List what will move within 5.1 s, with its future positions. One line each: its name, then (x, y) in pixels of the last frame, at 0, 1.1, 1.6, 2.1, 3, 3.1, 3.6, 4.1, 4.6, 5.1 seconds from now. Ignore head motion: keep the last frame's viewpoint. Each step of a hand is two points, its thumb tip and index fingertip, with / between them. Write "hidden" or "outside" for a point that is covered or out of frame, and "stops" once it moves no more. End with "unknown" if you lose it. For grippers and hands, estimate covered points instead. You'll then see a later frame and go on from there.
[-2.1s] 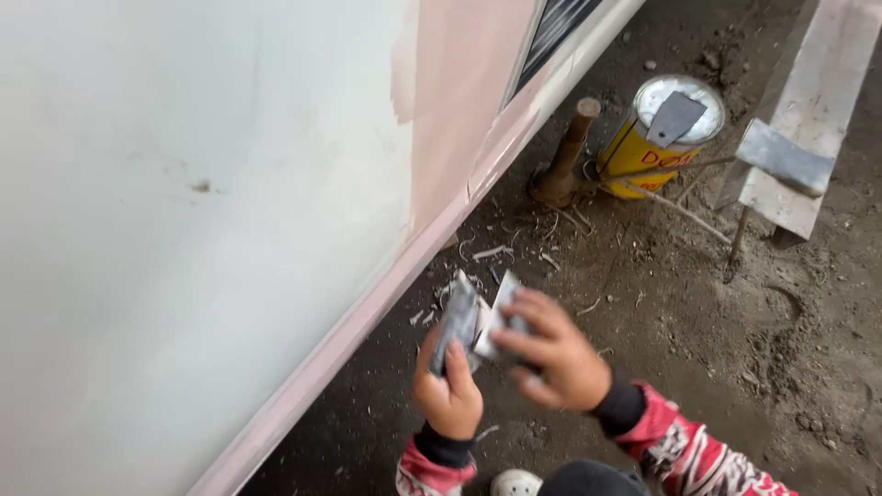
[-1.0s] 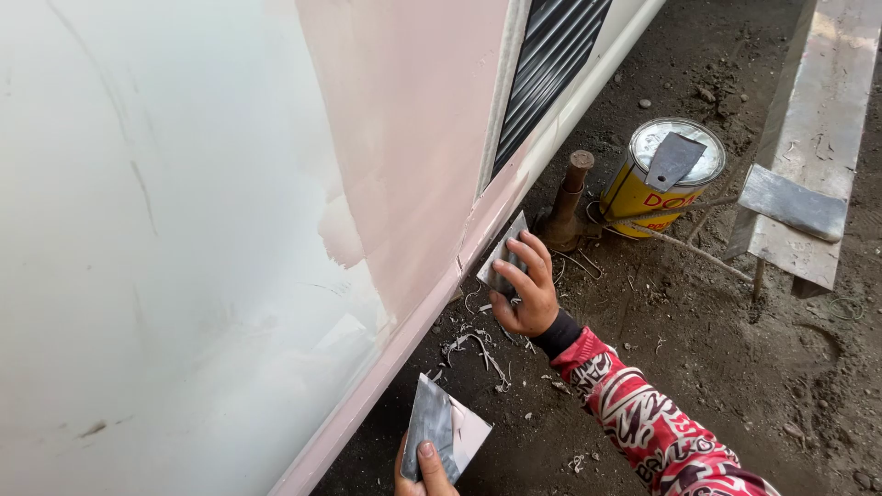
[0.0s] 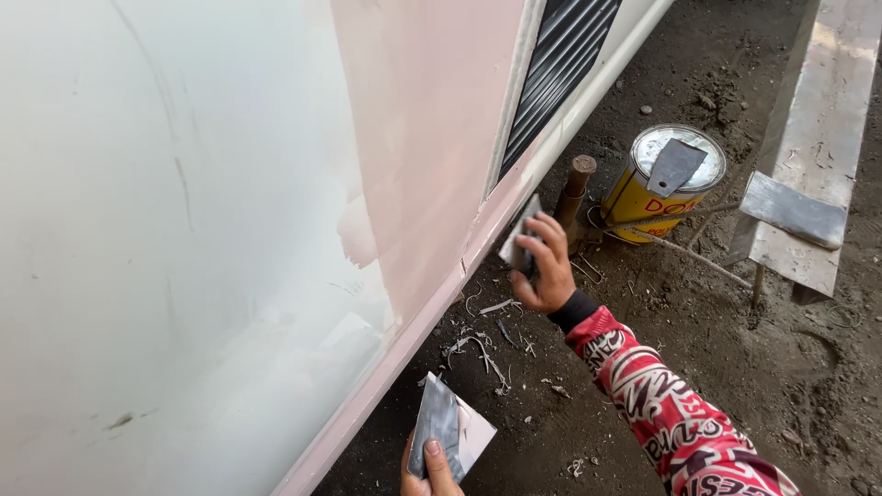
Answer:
metal putty scraper with a blob of pink filler: (446, 427) (469, 491) (433, 470) (439, 458) (423, 474) (426, 474) (429, 470) (428, 473) (428, 469) (434, 467)
plain metal putty scraper: (521, 237) (500, 448) outside (489, 454) (538, 188) (538, 187) (532, 204) (504, 243) (483, 281) (516, 481)
left hand: (430, 438)/(429, 414) (458, 487)/(457, 456) (412, 483)/(428, 453) (419, 479)/(422, 444) (407, 489)/(410, 455) (409, 489)/(413, 456) (414, 485)/(418, 453) (414, 487)/(422, 460) (415, 486)/(420, 457) (398, 479)/(412, 451)
right hand: (516, 264)/(522, 233) outside/(497, 465) outside outside/(475, 481) (541, 199)/(542, 167) (540, 198)/(541, 168) (523, 222)/(529, 187) (496, 260)/(506, 222) (482, 304)/(488, 264) outside/(496, 471)

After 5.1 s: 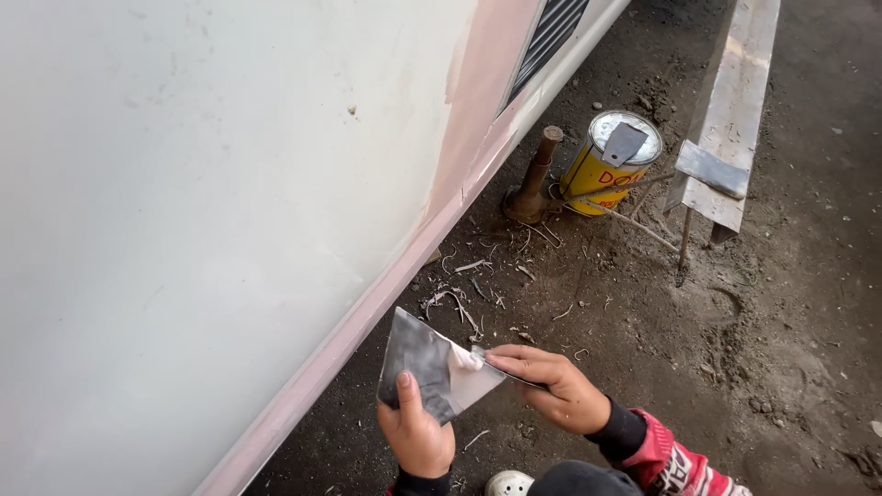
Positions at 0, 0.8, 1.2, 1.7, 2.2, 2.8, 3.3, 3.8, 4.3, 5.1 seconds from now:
metal putty scraper with a blob of pink filler: (433, 368) (439, 361) (445, 354) (424, 378) stops
plain metal putty scraper: (504, 368) (500, 350) (488, 356) (527, 188) (530, 161) (501, 188) (471, 221) (519, 167) (510, 167) (469, 217)
left hand: (403, 375)/(413, 358) (414, 364)/(420, 341) (441, 372)/(438, 353) (412, 391)/(409, 372) (413, 387)/(409, 368) (415, 384)/(413, 367) stops
right hand: (527, 386)/(490, 357) (525, 379)/(494, 351) (503, 386)/(474, 375) (533, 202)/(533, 173) (525, 170)/(531, 144) (490, 205)/(505, 172) (466, 243)/(480, 204) (516, 179)/(524, 149) (503, 186)/(512, 154) (460, 237)/(477, 198)

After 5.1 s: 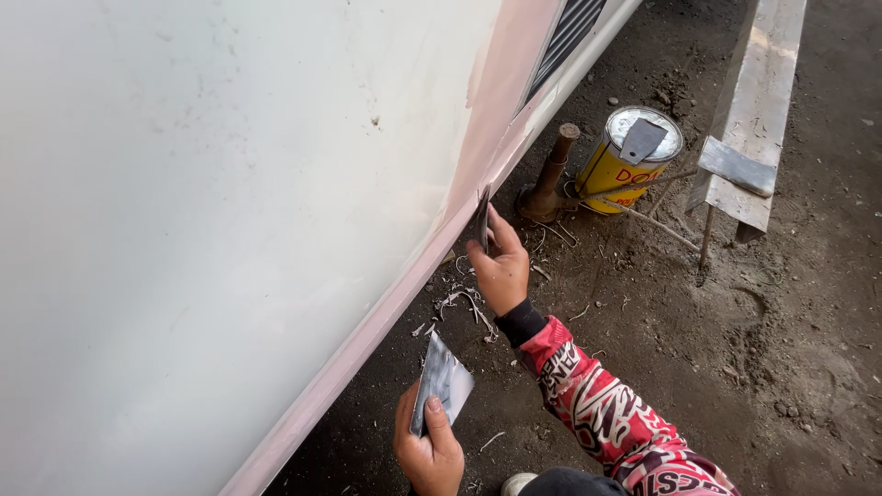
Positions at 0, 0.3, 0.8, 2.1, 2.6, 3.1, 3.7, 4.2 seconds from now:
metal putty scraper with a blob of pink filler: (441, 382) (441, 382) (445, 395) (485, 387) (490, 325) (473, 339) (465, 347) (462, 349)
plain metal putty scraper: (481, 222) (486, 240) (511, 395) (551, 369) (533, 294) (517, 178) (516, 178) (496, 213)
left hand: (431, 395)/(429, 375) (431, 397)/(431, 377) (414, 397)/(427, 379) (474, 407)/(476, 380) (483, 335)/(477, 326) (467, 349)/(460, 336) (456, 356)/(452, 341) (454, 358)/(446, 344)
right hand: (472, 242)/(488, 202) (486, 270)/(492, 230) (540, 422)/(503, 385) (559, 426)/(542, 393) (546, 304)/(529, 279) (517, 189)/(515, 168) (509, 192)/(515, 167) (486, 227)/(501, 196)

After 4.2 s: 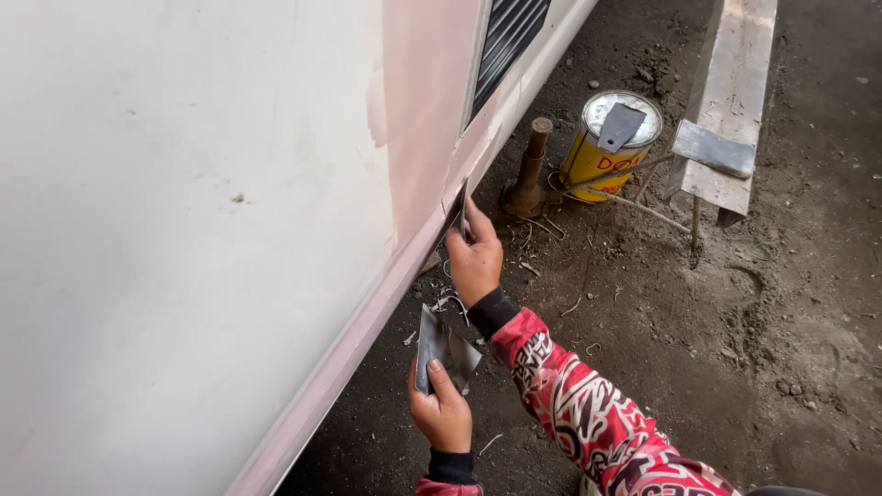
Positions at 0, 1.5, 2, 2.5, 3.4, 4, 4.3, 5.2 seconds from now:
metal putty scraper with a blob of pink filler: (442, 351) (443, 353) (441, 359) (439, 351) (537, 290) (587, 266) (611, 248) (515, 238)
plain metal putty scraper: (460, 212) (475, 188) (445, 239) (460, 346) (503, 242) (514, 267) (523, 309) hidden
left hand: (434, 362)/(426, 348) (434, 365)/(427, 350) (431, 371)/(425, 356) (424, 366)/(426, 351) (502, 285)/(510, 270) (545, 286)/(528, 277) (527, 322)/(510, 314) (497, 250)/(493, 240)
right hand: (451, 228)/(464, 195) (470, 209)/(474, 174) (440, 259)/(450, 220) (499, 343)/(463, 301) (543, 226)/(519, 221) (607, 285)/(598, 276) (649, 228)/(639, 228) (590, 227)/(558, 219)

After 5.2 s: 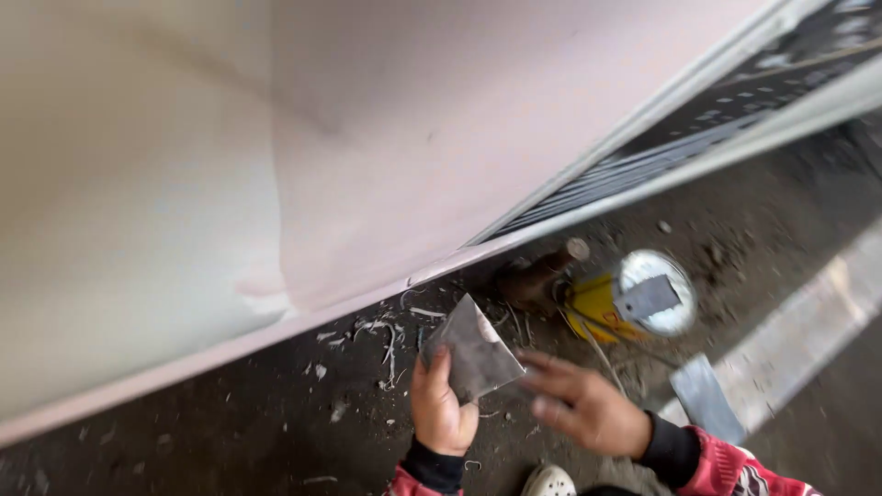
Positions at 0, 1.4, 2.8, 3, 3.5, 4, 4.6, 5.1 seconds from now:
metal putty scraper with a blob of pink filler: (471, 351) (539, 445) (483, 381) (482, 394) (542, 378) (566, 437) (567, 434) (525, 487)
plain metal putty scraper: hidden (579, 325) (609, 272) (620, 292) (620, 285) (622, 280) (557, 345) (531, 421)
left hand: (445, 349)/(452, 334) (511, 418)/(529, 392) (458, 371)/(464, 357) (459, 383)/(466, 366) (519, 355)/(530, 344) (537, 411)/(542, 393) (539, 421)/(543, 391) (500, 463)/(513, 431)
right hand: (540, 408)/(521, 370) (593, 360)/(582, 321) (650, 279)/(610, 257) (653, 300)/(625, 278) (651, 291)/(617, 276) (644, 285)/(615, 274) (599, 332)/(575, 317) (564, 424)/(543, 424)

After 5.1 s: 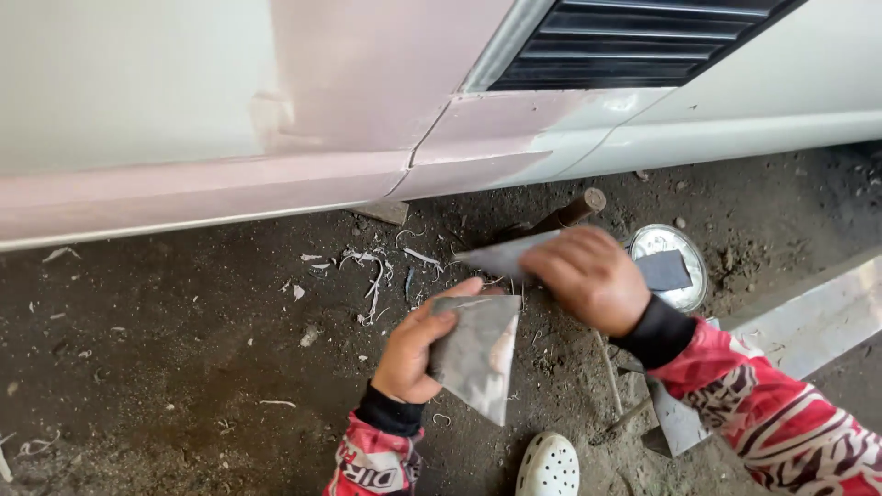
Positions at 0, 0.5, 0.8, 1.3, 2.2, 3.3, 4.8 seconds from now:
metal putty scraper with a blob of pink filler: (477, 351) (444, 334) (433, 330) (430, 328) (424, 322) (420, 320) (418, 318)
plain metal putty scraper: (510, 256) (488, 161) (468, 144) (466, 138) (462, 139) (478, 117) (511, 145)
left hand: (455, 312)/(481, 286) (417, 312)/(434, 288) (408, 311)/(424, 287) (402, 310)/(418, 287) (397, 307)/(412, 285) (390, 305)/(403, 285) (389, 304)/(402, 283)
right hand: (548, 272)/(526, 253) (516, 162)/(498, 130) (509, 150)/(498, 130) (506, 139)/(496, 125) (498, 142)/(487, 118) (529, 116)/(519, 106) (556, 136)/(545, 122)

